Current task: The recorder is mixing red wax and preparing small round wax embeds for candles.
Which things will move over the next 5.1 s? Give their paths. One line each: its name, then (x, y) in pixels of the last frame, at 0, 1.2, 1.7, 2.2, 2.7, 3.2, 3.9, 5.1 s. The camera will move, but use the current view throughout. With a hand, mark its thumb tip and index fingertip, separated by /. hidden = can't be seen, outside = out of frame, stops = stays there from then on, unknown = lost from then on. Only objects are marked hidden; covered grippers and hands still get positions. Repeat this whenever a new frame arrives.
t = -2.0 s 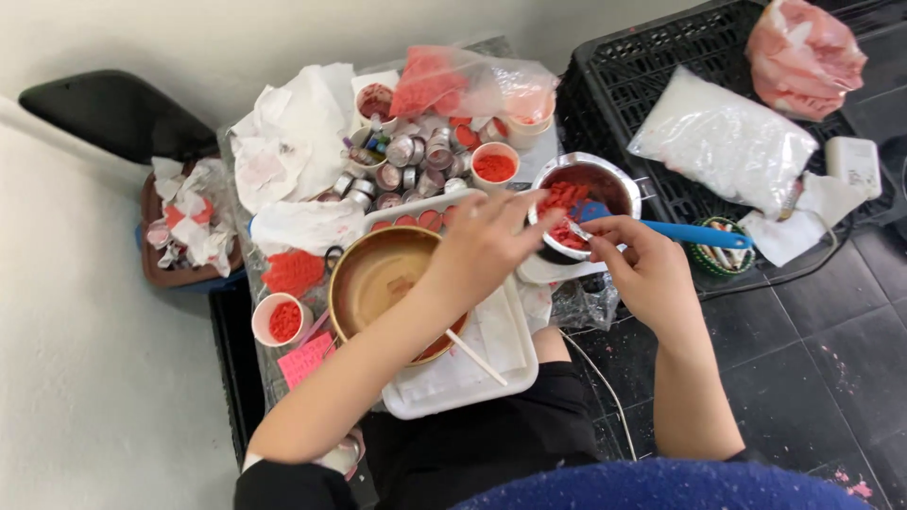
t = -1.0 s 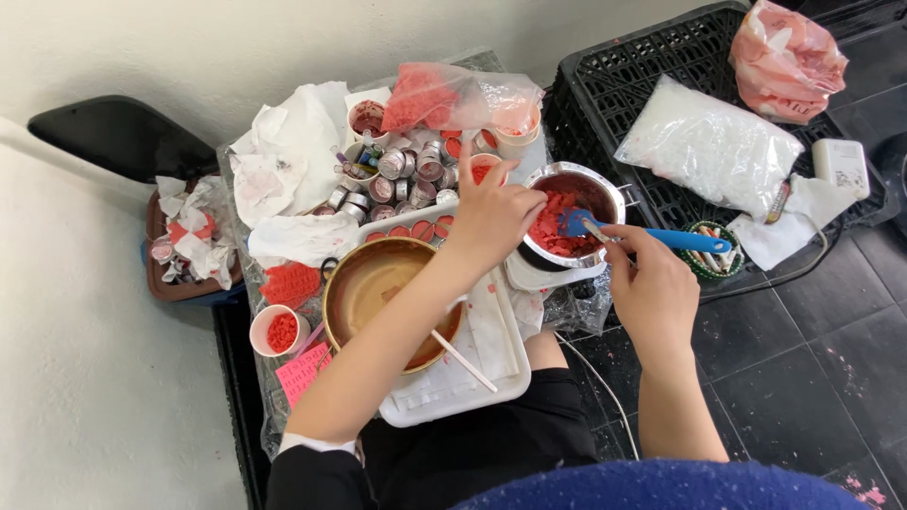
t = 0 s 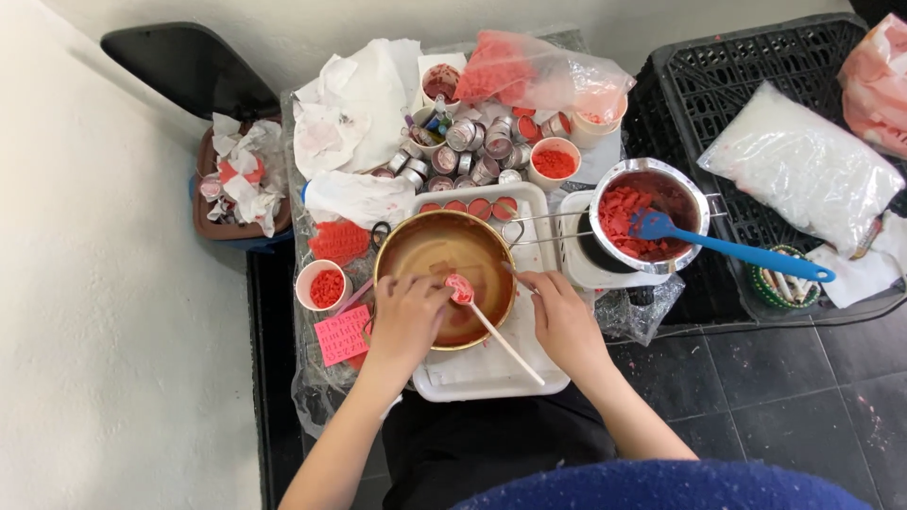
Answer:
gold two-handled pan: (444, 279) (444, 279) (444, 279) (444, 279) (444, 279) (456, 295) (353, 210) (350, 129)
white spoon with pink wax coating: (493, 330) (640, 284) (736, 281) (725, 290) (737, 299) (589, 274) (471, 227) (373, 158)
small thin metal scraping tool: (514, 275) (542, 322) (542, 322) (542, 322) (542, 322) (542, 322) hidden (509, 286)
left hand: (442, 308)/(446, 290) (572, 229)/(588, 213) (641, 233)/(640, 231) (639, 225)/(630, 217) (461, 236)/(474, 209) (392, 342)/(387, 323) (289, 270)/(305, 259) (365, 247)/(354, 241)
right hand: (534, 298)/(519, 276) (580, 315)/(600, 276) (745, 274)/(734, 275) (709, 303)/(715, 287) (740, 298)/(729, 291) (600, 275)/(579, 272) (485, 245)/(466, 217) (514, 303)/(514, 276)

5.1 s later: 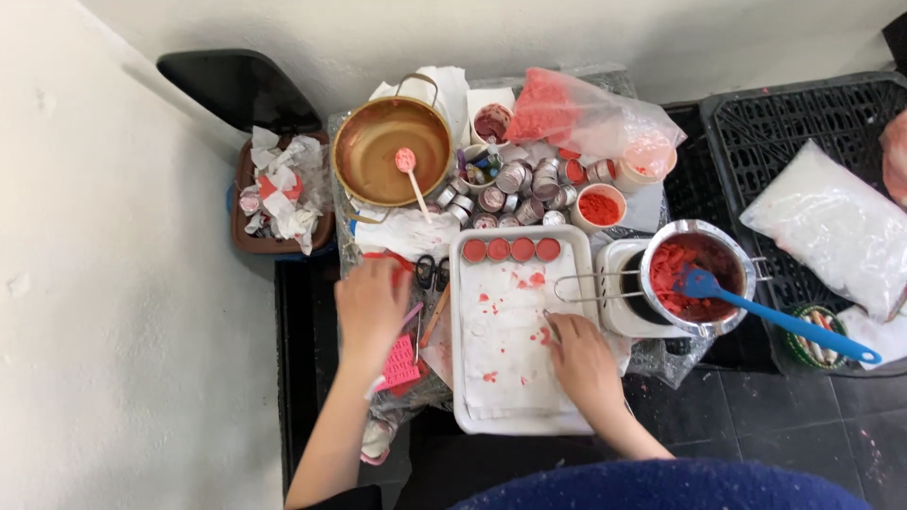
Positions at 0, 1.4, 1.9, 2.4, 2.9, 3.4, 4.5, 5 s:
blue silicone spatula: (775, 316) (775, 316) (775, 316) (775, 322) (764, 316) (789, 330) (748, 335) (757, 332)
steel melting pot with wire handle: (697, 276) (697, 276) (697, 276) (697, 276) (691, 289) (698, 295) (695, 296) (690, 295)
small thin metal scraping tool: (551, 326) (375, 190) (395, 183) (418, 175) stops
left hand: (406, 274)/(395, 268) (357, 160)/(361, 162) (410, 136)/(407, 144) (690, 297)/(686, 288) (607, 352)/(601, 289) (610, 339)/(617, 292) (608, 340)/(615, 300) (606, 337)/(611, 297)
right hand: (552, 340)/(554, 314) (538, 354)/(529, 347) (593, 369)/(583, 356) (782, 331)/(794, 320) (807, 352)/(761, 328) (814, 344)/(784, 337) (779, 330)/(748, 337) (764, 322)/(737, 337)

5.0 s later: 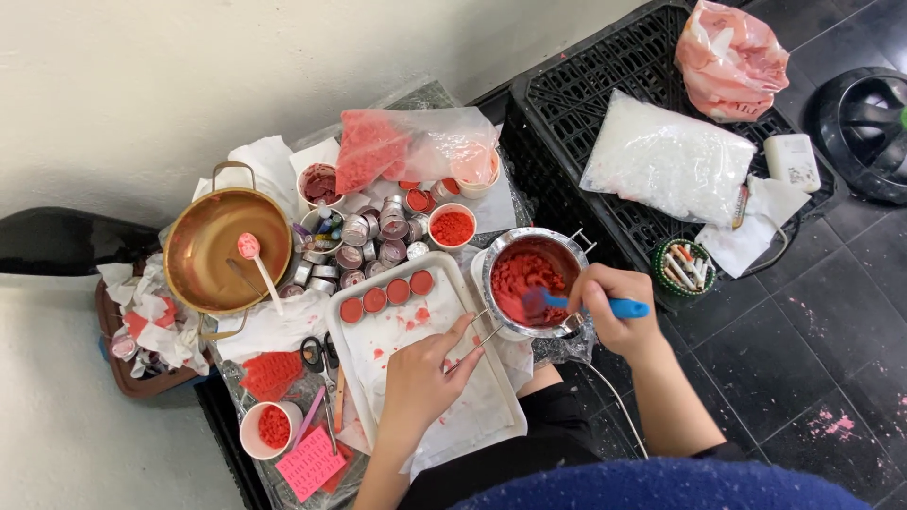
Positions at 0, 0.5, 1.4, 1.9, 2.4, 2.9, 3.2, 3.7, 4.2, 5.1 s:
blue silicone spatula: (584, 305) (578, 289) (607, 319) (588, 313) (609, 297) (615, 293) (617, 296) (611, 313) (586, 318) (578, 306)
right hand: (595, 286)/(584, 307) (594, 274)/(579, 290) (616, 306)/(607, 311) (618, 292)/(601, 297) (627, 284)/(610, 292) (625, 280)/(610, 286) (628, 290)/(617, 288) (602, 289)/(596, 282) (602, 313)/(594, 316) (624, 293)/(601, 302)

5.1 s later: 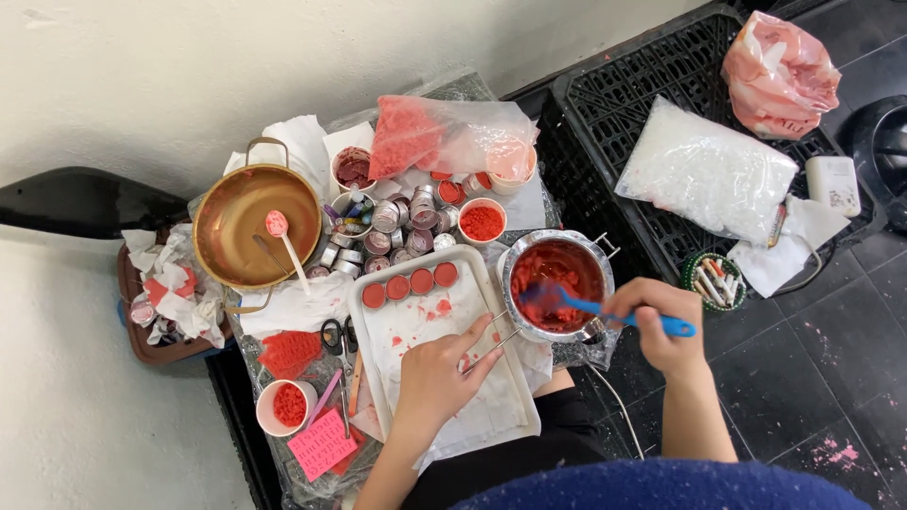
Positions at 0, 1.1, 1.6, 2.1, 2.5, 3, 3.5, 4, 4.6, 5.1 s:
blue silicone spatula: (607, 310) (617, 298) (635, 287) (655, 281) (635, 298) (629, 296) (643, 298) (677, 302) stops
white paper cup of red wax bits: (482, 221) (482, 221) (482, 221) (482, 221) (482, 221) (482, 221) (482, 221) (486, 223) (539, 229) (571, 235)
left hand: (499, 356)/(489, 316) (500, 352)/(491, 311) (505, 352)/(497, 311) (504, 353)/(496, 311) (505, 351)/(497, 311) (504, 352)/(496, 310) (506, 353)/(496, 306) (493, 250)/(470, 193) (530, 256)/(535, 189) (555, 261)/(597, 236)
right hand: (658, 301)/(629, 308) (658, 275)/(632, 298) (671, 269)/(633, 290) (671, 256)/(643, 286) (659, 266)/(636, 295) (660, 263)/(633, 290) (669, 277)/(687, 261) (714, 313)/(740, 277) (691, 310)/(718, 283) (608, 280)/(608, 226)

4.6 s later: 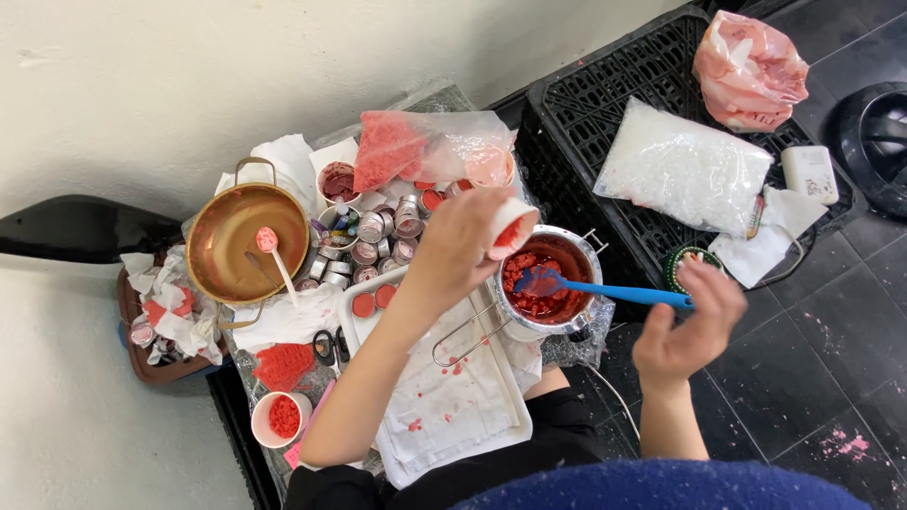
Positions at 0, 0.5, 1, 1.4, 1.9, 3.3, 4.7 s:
blue silicone spatula: (605, 290) (605, 290) (605, 290) (605, 290) (605, 290) (605, 290) (625, 286)
white paper cup of red wax bits: (509, 228) (540, 232) (542, 234) (538, 235) (541, 237) (551, 262) (510, 243)
left hand: (507, 256)/(502, 190) (532, 259)/(567, 232) (533, 264)/(565, 243) (531, 264)/(556, 239) (533, 265)/(560, 241) (539, 299)/(539, 211) (499, 264)/(505, 208)
right hand: (664, 299)/(689, 271) (584, 275)/(579, 221) (584, 283)/(580, 224) (582, 287)/(574, 229) (581, 287)/(585, 224) (557, 292)/(571, 240) (648, 285)/(693, 255)

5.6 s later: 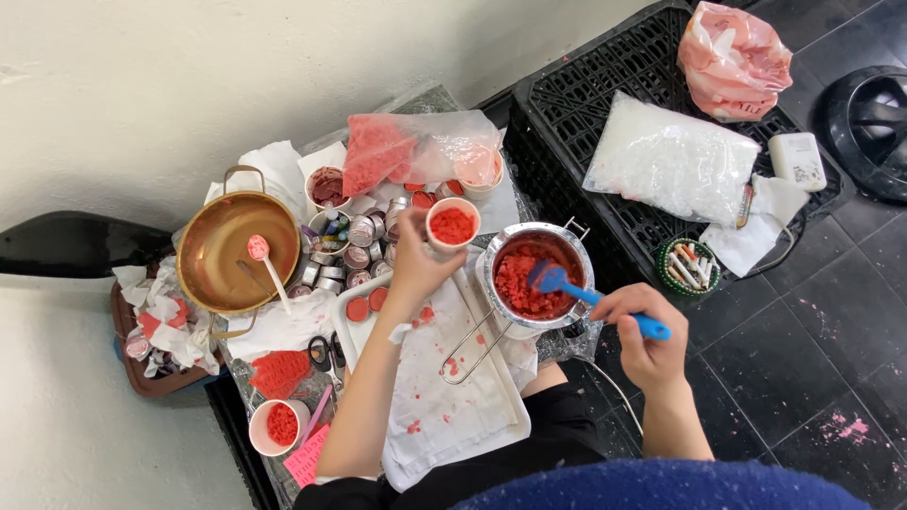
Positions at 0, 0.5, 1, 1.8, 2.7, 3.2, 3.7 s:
blue silicone spatula: (597, 300) (612, 302) (605, 288) (612, 291) (609, 309) (596, 297) (604, 300)
left hand: (464, 248)/(421, 211) (461, 254)/(431, 202) (508, 381)/(490, 323) (486, 347)/(481, 327) (492, 352)/(481, 312) (485, 347)/(478, 313) (493, 345)/(476, 306)
right hand: (628, 313)/(619, 314) (636, 297)/(631, 298) (614, 305)/(622, 291) (620, 293)/(624, 294) (633, 297)/(619, 308) (624, 286)/(609, 299) (609, 300)/(629, 298)

